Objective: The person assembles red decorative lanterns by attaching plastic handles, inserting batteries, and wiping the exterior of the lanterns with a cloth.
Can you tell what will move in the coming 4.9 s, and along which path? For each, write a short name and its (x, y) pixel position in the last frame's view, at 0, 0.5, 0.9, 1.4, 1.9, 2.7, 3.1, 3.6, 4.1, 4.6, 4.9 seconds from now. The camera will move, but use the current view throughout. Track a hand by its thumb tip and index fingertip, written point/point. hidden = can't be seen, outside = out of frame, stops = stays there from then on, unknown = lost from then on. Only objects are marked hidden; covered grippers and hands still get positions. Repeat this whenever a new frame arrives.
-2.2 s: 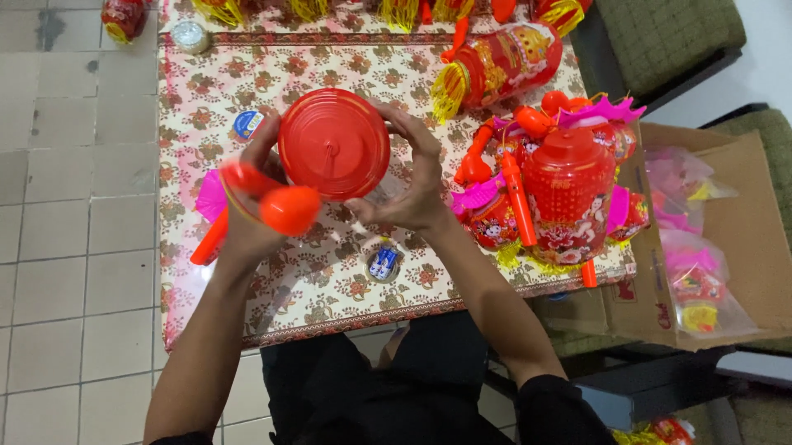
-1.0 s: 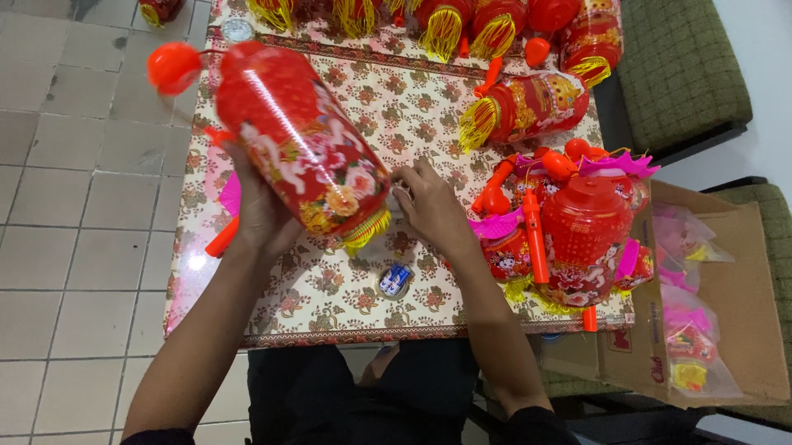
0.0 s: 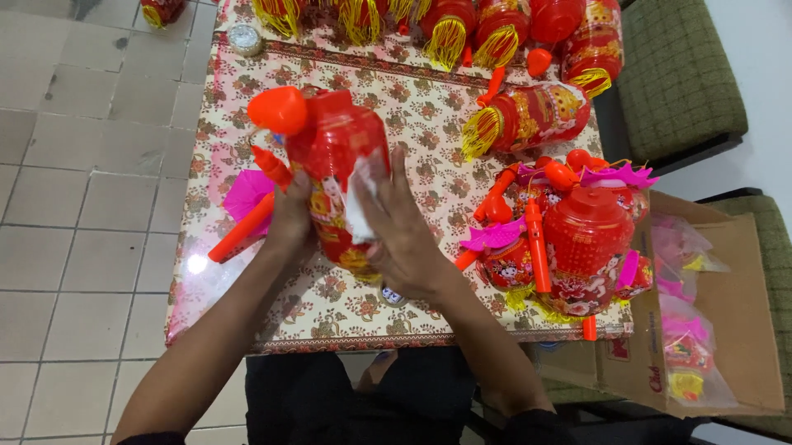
red lantern with yellow tassel: (340, 179) (336, 168) (347, 190) (356, 197) (346, 162) (302, 151) (295, 143) (337, 168) (328, 157) (330, 168) (346, 178)
white cloth: (361, 201) (333, 231) (369, 168) (412, 136) (360, 156) (318, 182) (322, 156) (409, 101) (349, 186) (369, 153) (411, 205)
left hand: (313, 175)/(327, 146) (311, 174)/(314, 142) (314, 170)/(344, 168) (321, 160)/(354, 162) (301, 177)/(335, 154) (311, 174)/(334, 150) (308, 164)/(333, 154) (310, 155)/(339, 157) (302, 165)/(334, 176) (331, 192)/(343, 188) (333, 205)/(335, 195)
right hand: (360, 225)/(385, 147) (325, 274)/(298, 233) (368, 180)/(386, 114) (419, 144)/(424, 85) (358, 159)/(374, 90) (345, 186)/(323, 111) (334, 158)/(344, 72) (400, 105)/(405, 42) (331, 191)/(368, 118) (367, 188)/(359, 188) (394, 204)/(391, 145)

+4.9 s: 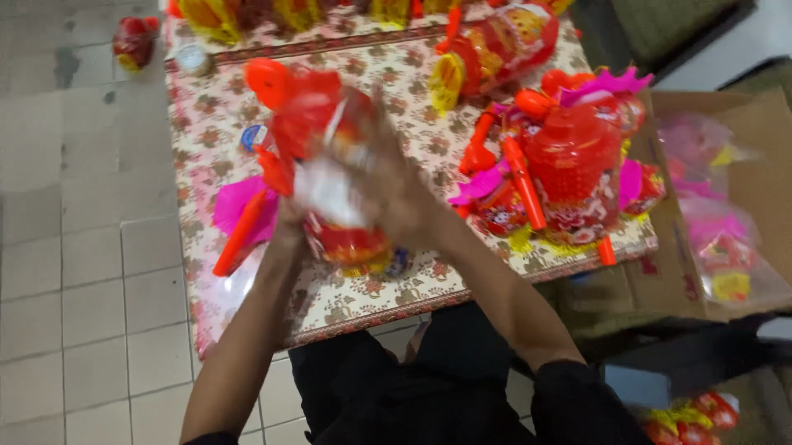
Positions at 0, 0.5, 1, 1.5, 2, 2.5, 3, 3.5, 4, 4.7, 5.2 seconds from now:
red lantern with yellow tassel: (328, 173) (360, 180) (313, 167) (305, 182) (348, 216) (332, 197) (343, 219) (327, 197) (341, 210) (290, 180) (329, 196)
white cloth: (328, 190) (377, 106) (330, 245) (302, 229) (342, 144) (325, 136) (333, 188) (308, 147) (333, 170) (275, 277) (297, 123)
left hand: (321, 202)/(323, 192) (307, 168)/(324, 157) (280, 192)/(293, 145) (282, 203)/(308, 174) (292, 187)/(338, 170) (276, 187)/(319, 151) (317, 234)/(338, 162) (282, 204)/(323, 166) (292, 200)/(312, 163) (272, 195)/(334, 166) (284, 205)/(335, 179)
right hand: (347, 189)/(324, 133) (384, 115)/(407, 55) (323, 265)/(291, 215) (326, 224)/(331, 154) (371, 147)/(405, 69) (363, 159)/(333, 118) (371, 217)/(345, 145) (339, 166)/(314, 123) (356, 192)/(329, 149) (311, 293)/(271, 259) (320, 151)/(316, 87)

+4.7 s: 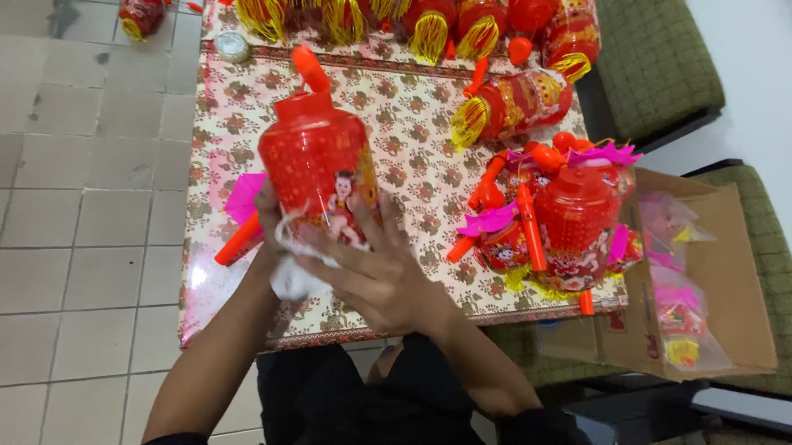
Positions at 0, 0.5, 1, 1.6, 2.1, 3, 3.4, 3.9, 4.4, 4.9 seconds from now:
red lantern with yellow tassel: (322, 179) (347, 201) (367, 208) (336, 207) (352, 229) (467, 140) (458, 141) (469, 132) (456, 131) (456, 131)
white cloth: (301, 272) (356, 127) (411, 253) (387, 204) (417, 208) (607, 226) (646, 240) (603, 234) (510, 244) (412, 220)
left hand: (304, 191)/(361, 173) (303, 202)/(353, 186) (316, 202)/(366, 186) (290, 235)/(340, 196) (303, 220)/(324, 190) (494, 171)/(505, 73) (474, 167)/(525, 100) (483, 163)/(525, 95) (426, 184)/(415, 133) (396, 237)/(391, 215)
right hand: (334, 293)/(298, 254) (376, 159)/(380, 99) (443, 272)/(407, 225) (394, 216)/(377, 193) (419, 231)/(422, 179) (640, 229)/(626, 211) (670, 242)/(657, 226) (621, 252)/(624, 217) (538, 246)/(530, 235) (409, 231)/(407, 196)

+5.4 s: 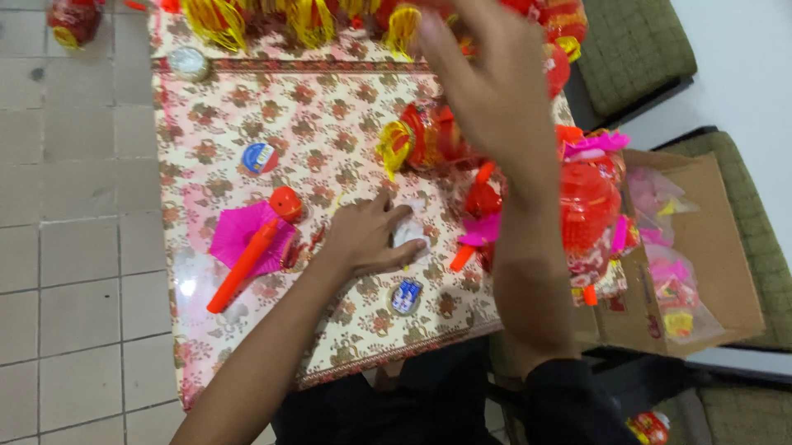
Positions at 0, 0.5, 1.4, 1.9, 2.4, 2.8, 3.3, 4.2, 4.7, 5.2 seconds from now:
white cloth: (410, 232) (400, 227) (411, 205) (407, 199) (409, 213) (422, 247) stops
red lantern with yellow tassel: hidden hidden outside outside outside outside (557, 188) (374, 170) (380, 184) (380, 184)
orange plastic lantern handle: hidden hidden outside outside outside (381, 67) (382, 169) (339, 172) (354, 173) (373, 189)
left hand: (424, 247)/(409, 214) (396, 221)/(389, 228) (398, 242)/(398, 231) (395, 237)/(392, 233) (410, 229)/(399, 214) (397, 151)/(325, 95) (394, 185)/(390, 177) (344, 196)/(334, 173) (349, 184)/(347, 161) (364, 202)/(365, 186)

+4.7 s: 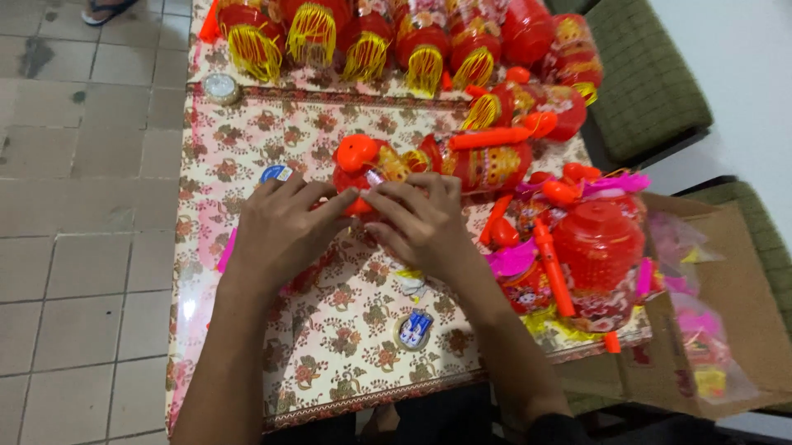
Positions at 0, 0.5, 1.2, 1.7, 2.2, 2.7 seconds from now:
orange plastic lantern handle: (355, 204) (375, 222) (373, 229) (366, 221) (361, 216) (361, 225)
left hand: (349, 215)/(349, 192) (364, 235)/(366, 219) (375, 244)/(377, 218) (367, 235)/(349, 227) (360, 226)/(334, 218) (368, 235)/(349, 223)
right hand: (364, 223)/(365, 194) (381, 233)/(383, 205) (391, 237)/(392, 212) (397, 228)/(398, 206) (402, 223)/(404, 200) (401, 232)/(405, 206)

